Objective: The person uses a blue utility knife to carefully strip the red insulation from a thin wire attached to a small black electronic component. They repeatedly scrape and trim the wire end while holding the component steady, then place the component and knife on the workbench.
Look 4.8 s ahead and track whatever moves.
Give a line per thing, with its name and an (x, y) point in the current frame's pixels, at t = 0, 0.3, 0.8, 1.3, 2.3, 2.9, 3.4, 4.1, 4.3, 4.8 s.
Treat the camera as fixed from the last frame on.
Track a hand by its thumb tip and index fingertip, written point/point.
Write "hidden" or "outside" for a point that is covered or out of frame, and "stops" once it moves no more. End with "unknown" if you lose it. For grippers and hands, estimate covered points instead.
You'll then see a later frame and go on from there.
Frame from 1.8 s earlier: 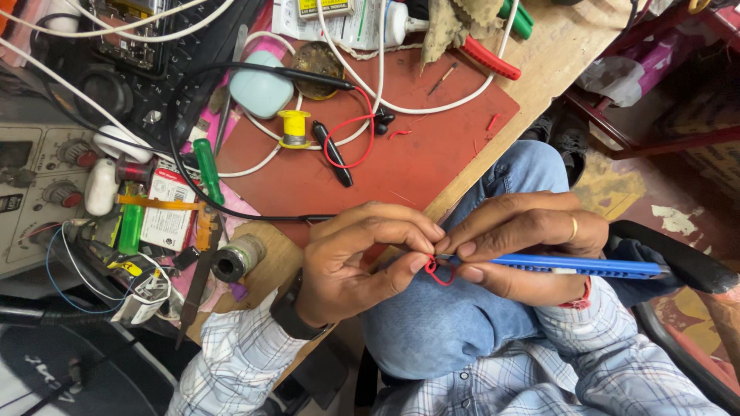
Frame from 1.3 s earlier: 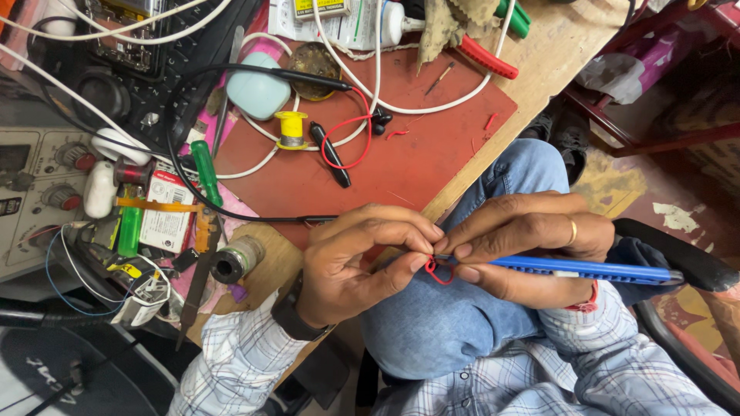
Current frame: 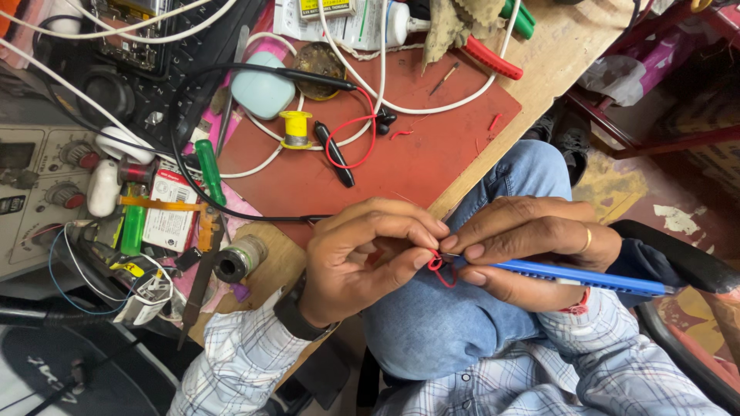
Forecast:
blue utility knife: (564, 275) (570, 274) (600, 250) (640, 213) hidden hidden hidden hidden hidden hidden
black earbud with red wire: (442, 259) (445, 254) (463, 235) (493, 209) hidden hidden hidden hidden hidden hidden
left hand: (425, 256)/(425, 238) (426, 251)/(429, 234) (443, 227)/(445, 214) (476, 199)/(475, 187) unknown
right hand: (462, 272)/(480, 251) (469, 268)/(483, 247) (487, 249)/(503, 228) (525, 214)/(539, 192) unknown

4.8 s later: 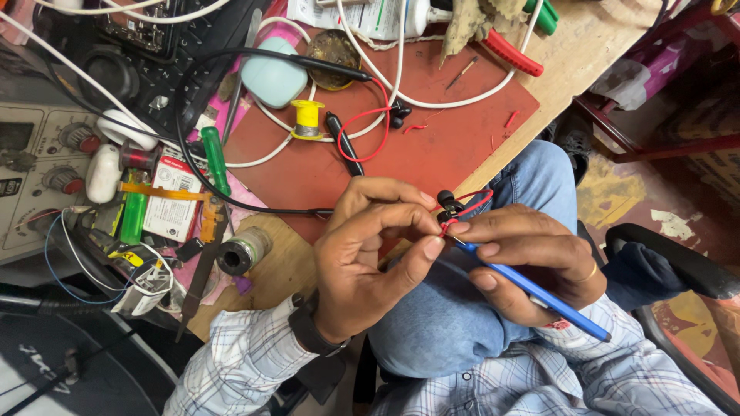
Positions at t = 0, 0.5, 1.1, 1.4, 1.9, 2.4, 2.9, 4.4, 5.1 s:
blue utility knife: (530, 288) (528, 290) (525, 291) (495, 299) (481, 309) (452, 312) (454, 331) (436, 309) (426, 307)
black earbud with red wire: (449, 206) (451, 210) (447, 205) (428, 219) (418, 232) (401, 246) (405, 262) (382, 267) (375, 271)
left hand: (434, 240)/(433, 217) (437, 246)/(432, 227) (432, 243)/(426, 229) (412, 256)/(410, 239) (403, 264)/(404, 249) (388, 273)/(392, 253) (385, 288)/(391, 271) (371, 288)/(373, 276) (366, 289)/(362, 274)
right hand: (480, 269)/(502, 243) (472, 274)/(500, 253) (460, 268)/(490, 249) (444, 276)/(471, 262) (433, 282)/(456, 270) (410, 290)/(428, 280) (407, 303)/(427, 297) (385, 283)/(392, 270) (378, 285)/(387, 274)

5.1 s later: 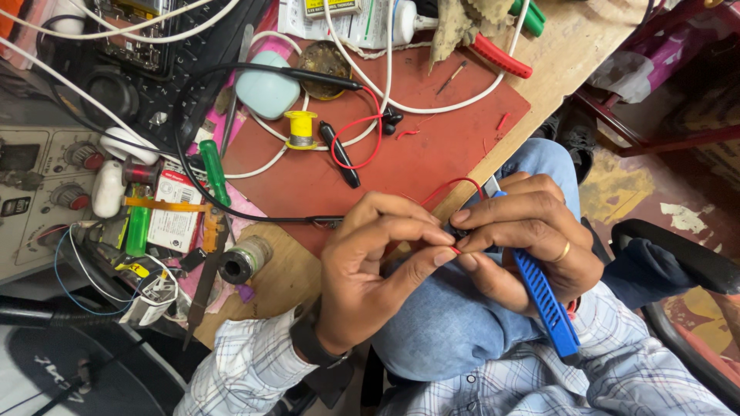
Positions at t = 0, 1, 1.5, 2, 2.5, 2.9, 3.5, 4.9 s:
blue utility knife: (531, 272) (526, 271) (517, 274) (520, 277) (519, 279) (524, 276) (521, 272) (510, 322)
black earbud with red wire: (457, 232) (460, 230) (456, 232) (455, 234) (453, 232) (451, 238) (448, 239) (435, 238)
left hand: (445, 255)/(441, 237) (443, 253)/(443, 228) (441, 256)/(443, 231) (444, 254)/(444, 234) (445, 255)/(442, 239) (446, 261)/(443, 241) (445, 265)/(440, 250) (424, 261)/(419, 250)
right hand: (461, 250)/(475, 234) (459, 242)/(474, 229) (452, 243)/(471, 228) (456, 246)/(475, 232) (458, 250)/(473, 238) (459, 254)/(473, 237) (464, 266)/(481, 236) (449, 289)/(473, 285)

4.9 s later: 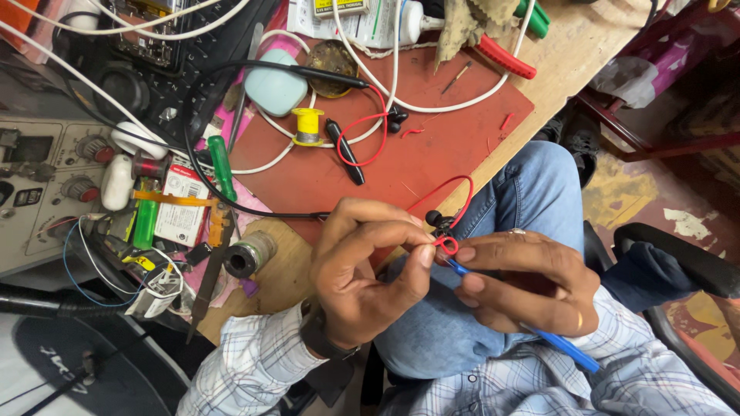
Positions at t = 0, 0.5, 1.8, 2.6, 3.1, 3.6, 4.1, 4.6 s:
blue utility knife: (520, 314) (517, 308) (503, 302) (479, 288) (483, 289) (487, 288) (533, 237) (523, 259)
black earbud with red wire: (439, 224) (448, 225) (433, 217) (414, 200) (411, 199) (417, 198) (442, 225) (445, 244)
left hand: (427, 250)/(422, 238) (426, 243)/(421, 234) (419, 241)/(414, 232) (409, 228)/(403, 218) (405, 227)/(399, 215) (409, 224)/(400, 215) (436, 250)/(426, 232) (439, 274)/(432, 258)
right hand: (454, 280)/(480, 275) (478, 282)/(480, 265) (466, 278)/(472, 257) (444, 260)/(454, 233) (449, 259)/(459, 239) (453, 257)/(467, 241) (460, 241)/(485, 221) (459, 260)/(488, 243)

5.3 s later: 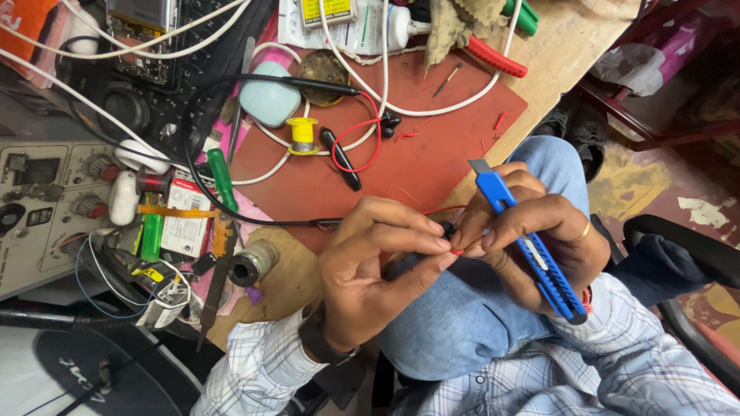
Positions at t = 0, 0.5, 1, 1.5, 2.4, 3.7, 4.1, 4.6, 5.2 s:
blue utility knife: (528, 242) (531, 236) (541, 236) (539, 236) (535, 236) (512, 306) stops
black earbud with red wire: (449, 232) (449, 228) (453, 229) (454, 227) (450, 217) (424, 220) (421, 220) (418, 222) (422, 228)
left hand: (447, 260)/(437, 243) (446, 261)/(449, 249) (455, 269)/(458, 254) (457, 264)/(455, 249) (446, 247)/(446, 241) (421, 251)/(417, 246) (424, 251)/(417, 244) (424, 252)/(417, 249) (426, 259)/(419, 255)
right hand: (475, 241)/(498, 233) (472, 242)/(500, 229) (476, 238)/(510, 226) (476, 239)/(509, 226) (468, 236)/(511, 228) (498, 318)/(488, 269) (496, 317)/(487, 269) (488, 315)/(478, 268) (490, 317)/(479, 269)

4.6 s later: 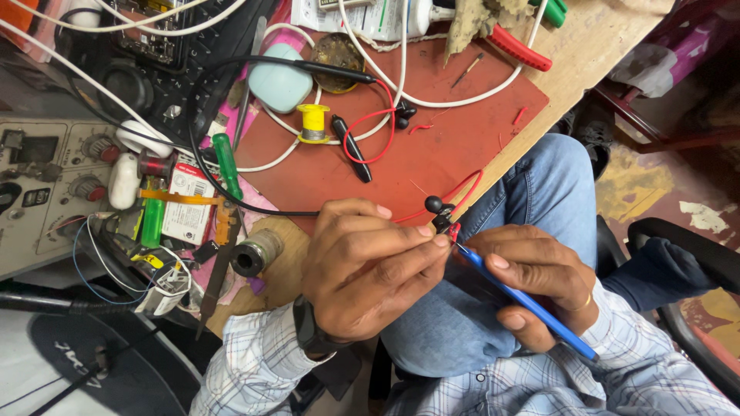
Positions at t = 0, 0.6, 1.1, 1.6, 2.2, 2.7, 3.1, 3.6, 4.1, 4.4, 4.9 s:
blue utility knife: (526, 300) (527, 304) (528, 302) (530, 303) (558, 250) (553, 242) (552, 244) (550, 248) (557, 239) (561, 236) (552, 243)
black earbud with red wire: (441, 214) (445, 220) (444, 219) (445, 218) (458, 225) (461, 233) (467, 231) (460, 233) (465, 229) (468, 226) (460, 220)
left hand: (444, 245)/(441, 241) (446, 252)/(443, 248) (447, 253)/(442, 247) (449, 253)/(443, 248) (453, 263)/(451, 253) (460, 272)/(457, 252) (459, 269)/(458, 255) (459, 266)/(452, 251) (464, 268)/(458, 250) (469, 267)/(464, 250) (455, 252)/(453, 242)
right hand: (507, 311)/(499, 262) (509, 313)/(501, 264) (511, 312)/(503, 264) (520, 315)/(512, 267) (476, 254)/(529, 247) (483, 261)/(537, 253) (486, 260)/(543, 252) (485, 253)/(536, 251) (493, 251)/(545, 245) (492, 250)/(547, 241) (475, 256)/(527, 244)

